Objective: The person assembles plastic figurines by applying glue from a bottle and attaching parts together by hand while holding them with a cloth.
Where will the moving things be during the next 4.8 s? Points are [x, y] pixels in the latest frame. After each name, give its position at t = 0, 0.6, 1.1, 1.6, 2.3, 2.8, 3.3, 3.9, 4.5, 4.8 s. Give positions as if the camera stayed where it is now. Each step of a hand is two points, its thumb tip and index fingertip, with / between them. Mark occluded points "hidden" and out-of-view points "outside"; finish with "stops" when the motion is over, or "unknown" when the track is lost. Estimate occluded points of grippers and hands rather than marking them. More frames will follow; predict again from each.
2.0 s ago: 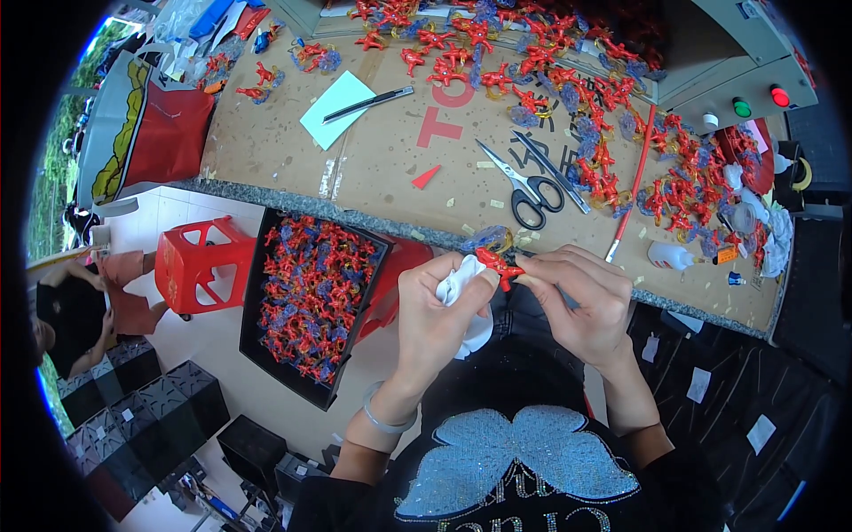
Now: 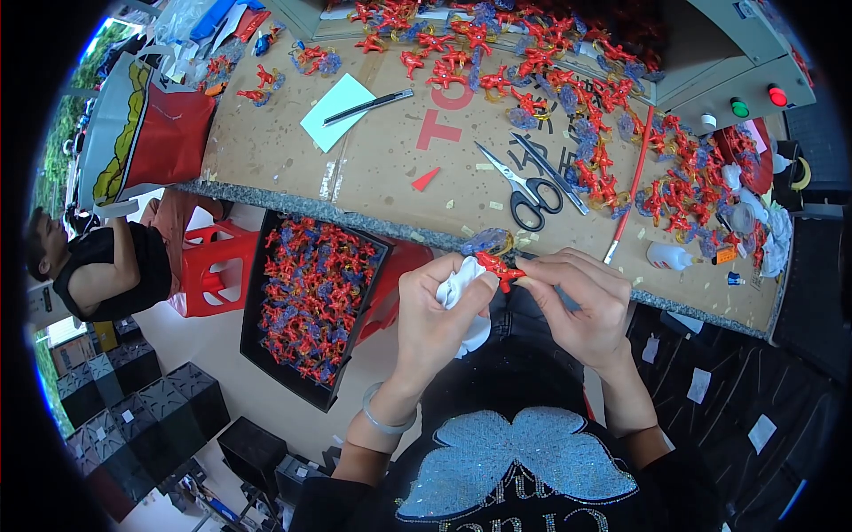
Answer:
red figurine with blue and amber base: [495, 258] [493, 255] [492, 252] [492, 252] [492, 253] [492, 253] [491, 254] [493, 256] [494, 285] [496, 297]

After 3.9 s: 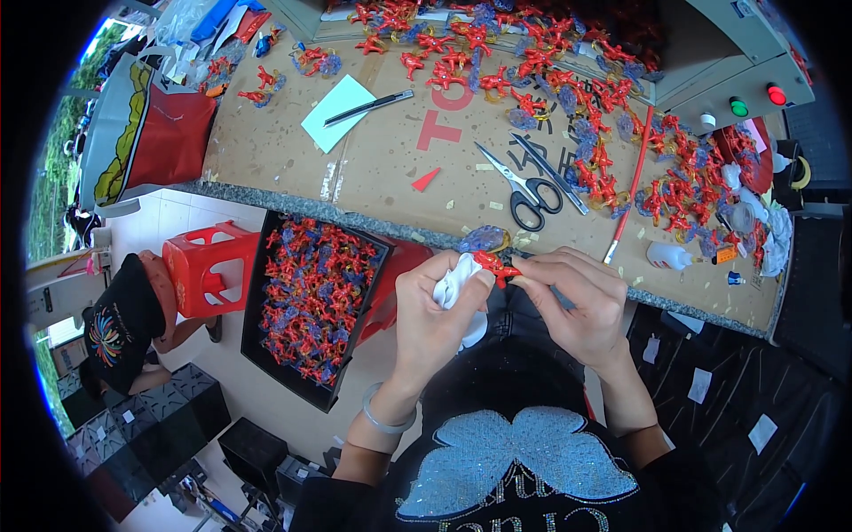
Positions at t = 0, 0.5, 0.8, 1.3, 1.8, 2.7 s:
red figurine with blue and amber base: [493, 255] [494, 284] [496, 296] [494, 273] [528, 285] [556, 276]
white cloth: [459, 287] [451, 292] [452, 294] [448, 284] [493, 309] [534, 318]
left hand: [486, 275]/[485, 289] [488, 286]/[490, 256] [475, 288]/[486, 261] [458, 282]/[465, 227] [524, 298]/[526, 250] [548, 278]/[554, 231]
right hand: [524, 282]/[524, 263] [529, 285]/[527, 264] [523, 299]/[523, 263] [530, 281]/[524, 265] [558, 270]/[553, 241] [668, 262]/[683, 245]

